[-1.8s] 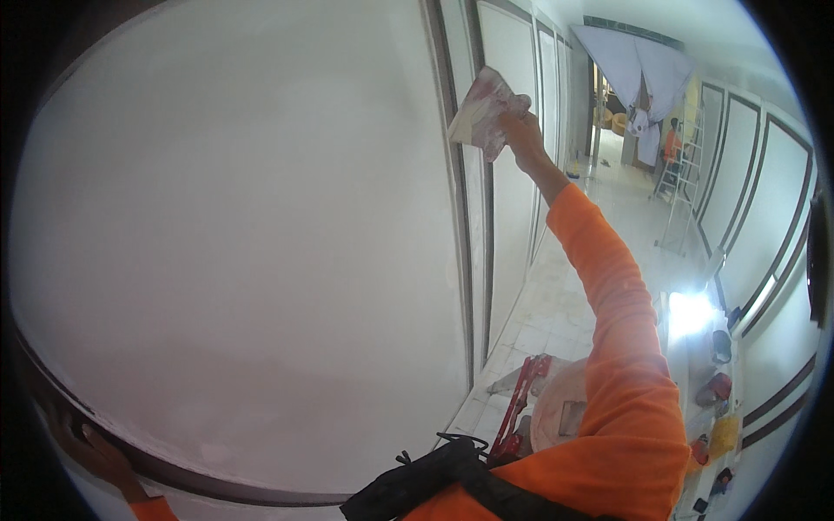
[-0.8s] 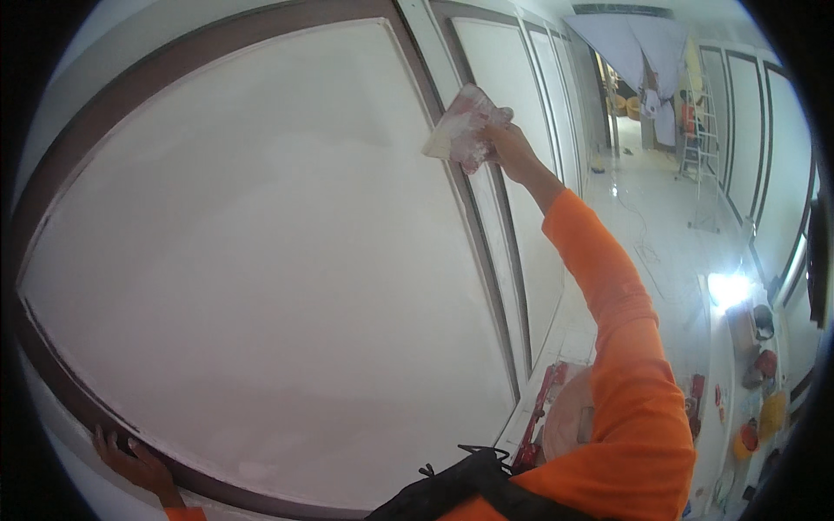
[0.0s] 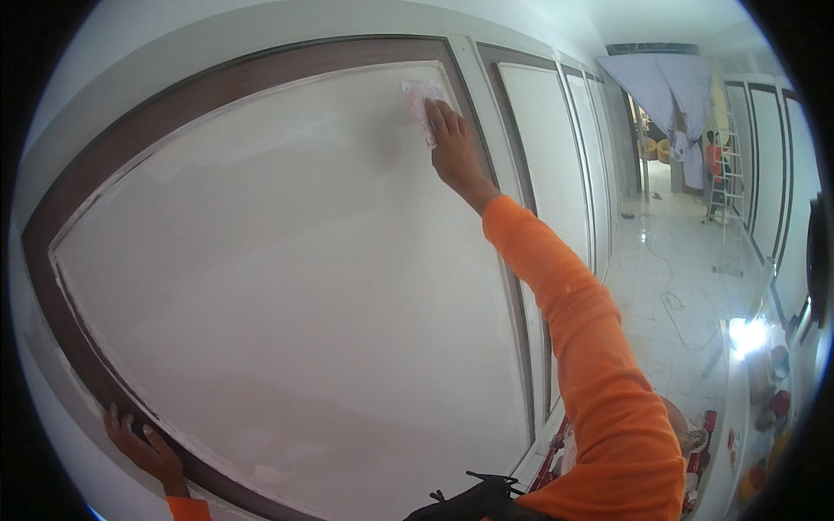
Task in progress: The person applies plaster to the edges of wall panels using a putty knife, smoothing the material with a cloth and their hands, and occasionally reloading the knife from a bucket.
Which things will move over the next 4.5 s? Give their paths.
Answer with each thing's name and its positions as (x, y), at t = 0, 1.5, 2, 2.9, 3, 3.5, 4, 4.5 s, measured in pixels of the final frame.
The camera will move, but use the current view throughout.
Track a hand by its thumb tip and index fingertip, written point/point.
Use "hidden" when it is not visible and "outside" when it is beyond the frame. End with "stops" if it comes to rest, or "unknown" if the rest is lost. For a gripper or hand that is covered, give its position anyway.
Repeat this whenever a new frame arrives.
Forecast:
wide red plaster scraper: (426, 108) (469, 87) (464, 90) (462, 87) (454, 90) (474, 83) (462, 90) (475, 84)
right hand: (437, 137)/(428, 102) (460, 72)/(473, 73) (457, 74)/(471, 79) (453, 74)/(461, 79) (454, 75)/(461, 79) (462, 71)/(475, 69) (451, 77)/(461, 77) (460, 70)/(476, 68)

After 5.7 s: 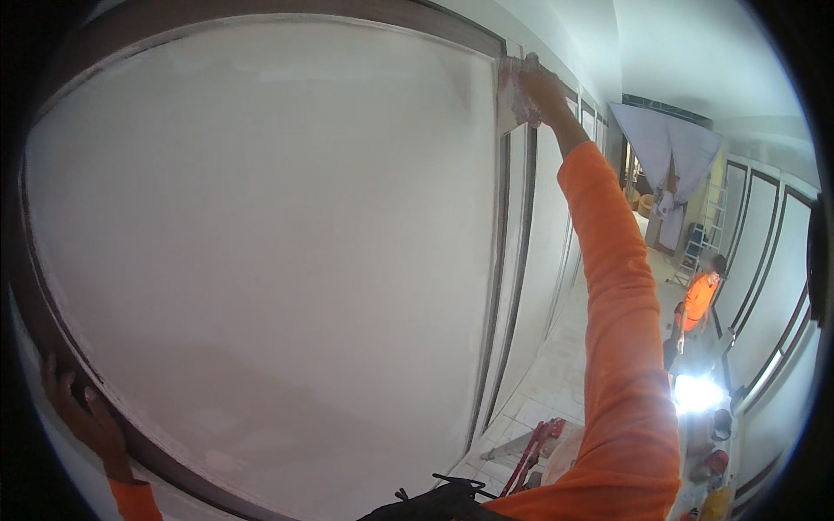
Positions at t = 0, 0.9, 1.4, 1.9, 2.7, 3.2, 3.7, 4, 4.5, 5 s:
wide red plaster scraper: (516, 94) (498, 83) (499, 97) (508, 91) (136, 36) (488, 74) (524, 85) (464, 76) (117, 64) (121, 165)
left hand: (80, 386)/(60, 365) (79, 390)/(61, 366) (80, 394)/(60, 371) (87, 392)/(65, 370) (71, 363)/(59, 347) (87, 363)/(75, 349) (93, 348)/(78, 334) (88, 363)/(73, 351) (92, 368)/(80, 354) (93, 366)/(80, 352)
right hand: (514, 77)/(517, 80) (506, 64)/(501, 73) (498, 78)/(506, 84) (507, 71)/(512, 81) (142, 75)/(161, 80) (495, 57)/(490, 68) (521, 69)/(529, 74) (464, 57)/(469, 67) (110, 101)/(131, 92) (123, 135)/(150, 142)

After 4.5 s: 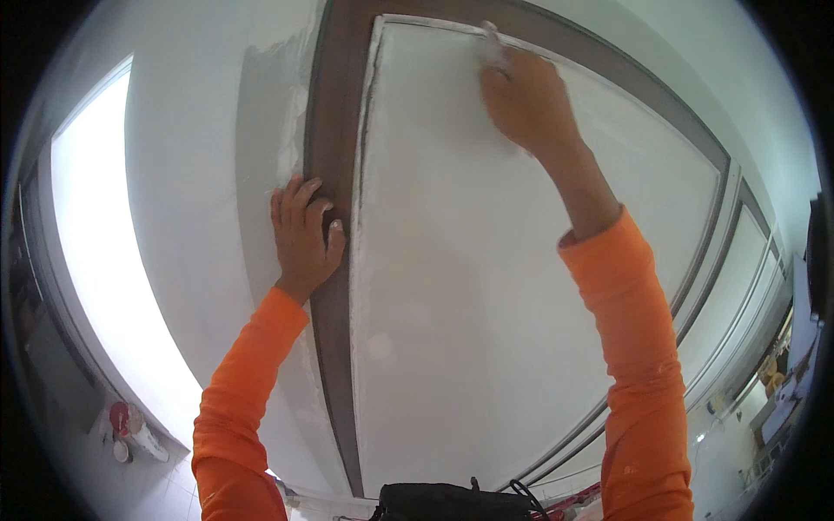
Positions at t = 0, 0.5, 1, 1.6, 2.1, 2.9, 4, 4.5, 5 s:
wide red plaster scraper: (494, 52) (502, 131) (537, 138) (522, 138) (542, 174) (447, 103) (392, 147) (459, 58) (439, 61)
left hand: (329, 221)/(327, 206) (333, 221)/(332, 205) (434, 213)/(417, 156) (432, 119)/(414, 65) (378, 59)/(347, 55) (377, 59)/(356, 46) (348, 60)/(359, 60) (353, 65)/(366, 64) (358, 63)/(370, 60)
right hand: (489, 77)/(494, 77) (522, 120)/(526, 132) (569, 154)/(565, 151) (556, 153)/(556, 156) (576, 159)/(569, 168) (476, 137)/(463, 99) (434, 152)/(413, 131) (446, 86)/(441, 53) (416, 86)/(413, 63)

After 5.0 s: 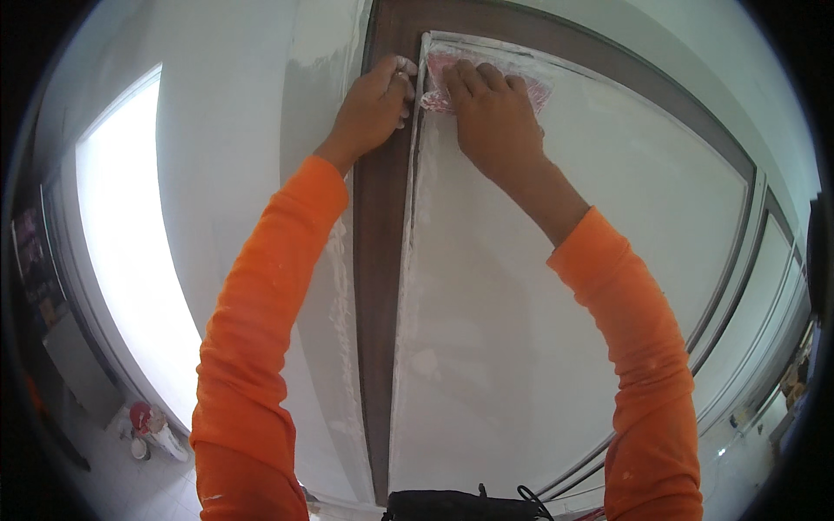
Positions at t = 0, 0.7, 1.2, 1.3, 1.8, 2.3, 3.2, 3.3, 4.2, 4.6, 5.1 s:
wide red plaster scraper: (485, 78) (495, 81) (487, 94) (449, 147) (494, 90) (496, 89) (491, 71) (491, 70) (504, 84) (494, 148) (507, 105)
right hand: (464, 104)/(459, 80) (477, 107)/(466, 72) (478, 121)/(451, 95) (494, 160)/(463, 140) (468, 117)/(460, 77) (475, 118)/(457, 81) (475, 96)/(461, 68) (481, 96)/(464, 70) (479, 110)/(465, 68) (534, 173)/(504, 133) (483, 127)/(493, 76)

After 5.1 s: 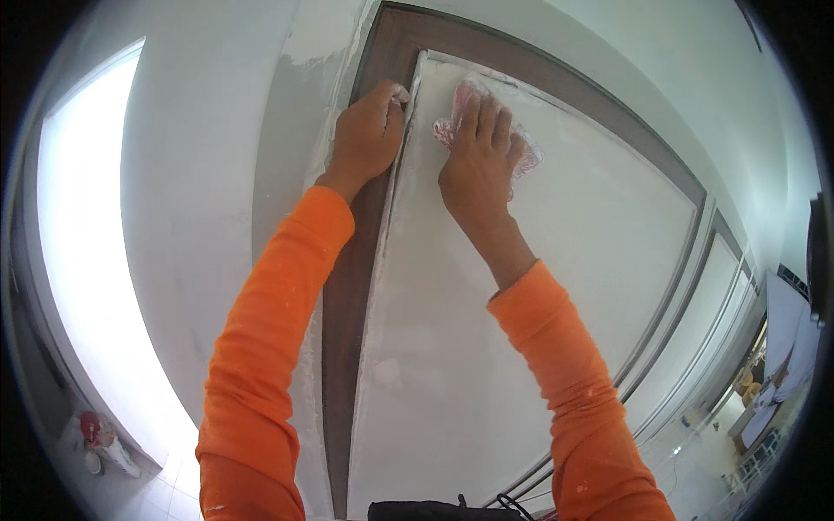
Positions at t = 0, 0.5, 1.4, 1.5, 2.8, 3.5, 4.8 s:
wide red plaster scraper: (487, 130) (457, 108) (489, 113) (489, 113) (494, 109) (479, 107) (463, 176)
left hand: (396, 101)/(401, 96) (402, 107)/(403, 94) (381, 108)/(395, 81) stops
right hand: (462, 148)/(479, 102) (414, 107)/(469, 81) (463, 140)/(452, 101) (461, 139)/(449, 100) (467, 132)/(458, 91) (455, 123)/(443, 85) (470, 197)/(451, 157)

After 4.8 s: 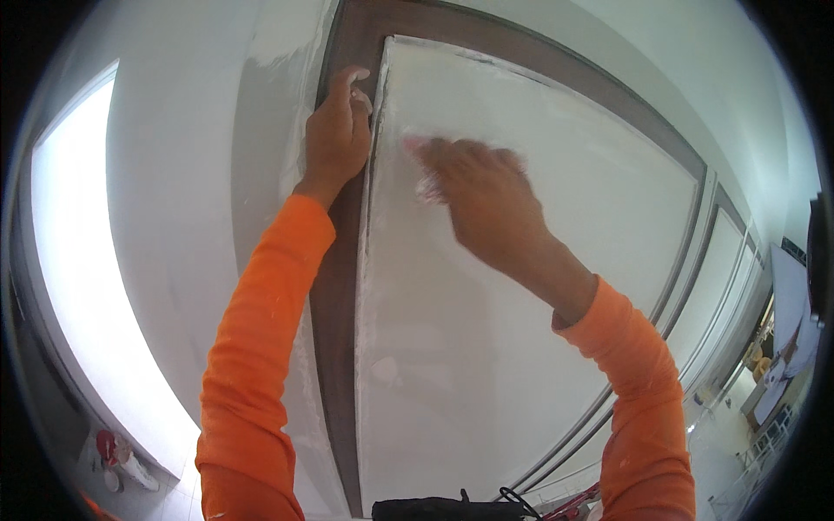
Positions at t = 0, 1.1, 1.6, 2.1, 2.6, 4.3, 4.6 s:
wide red plaster scraper: (443, 163) (558, 132) (377, 47) (530, 112) (524, 127) outside outside
right hand: (453, 185)/(429, 144) (557, 163)/(560, 125) (372, 82)/(412, 69) (504, 138)/(498, 101) (510, 149)/(493, 113) (664, 516)/(661, 500) outside

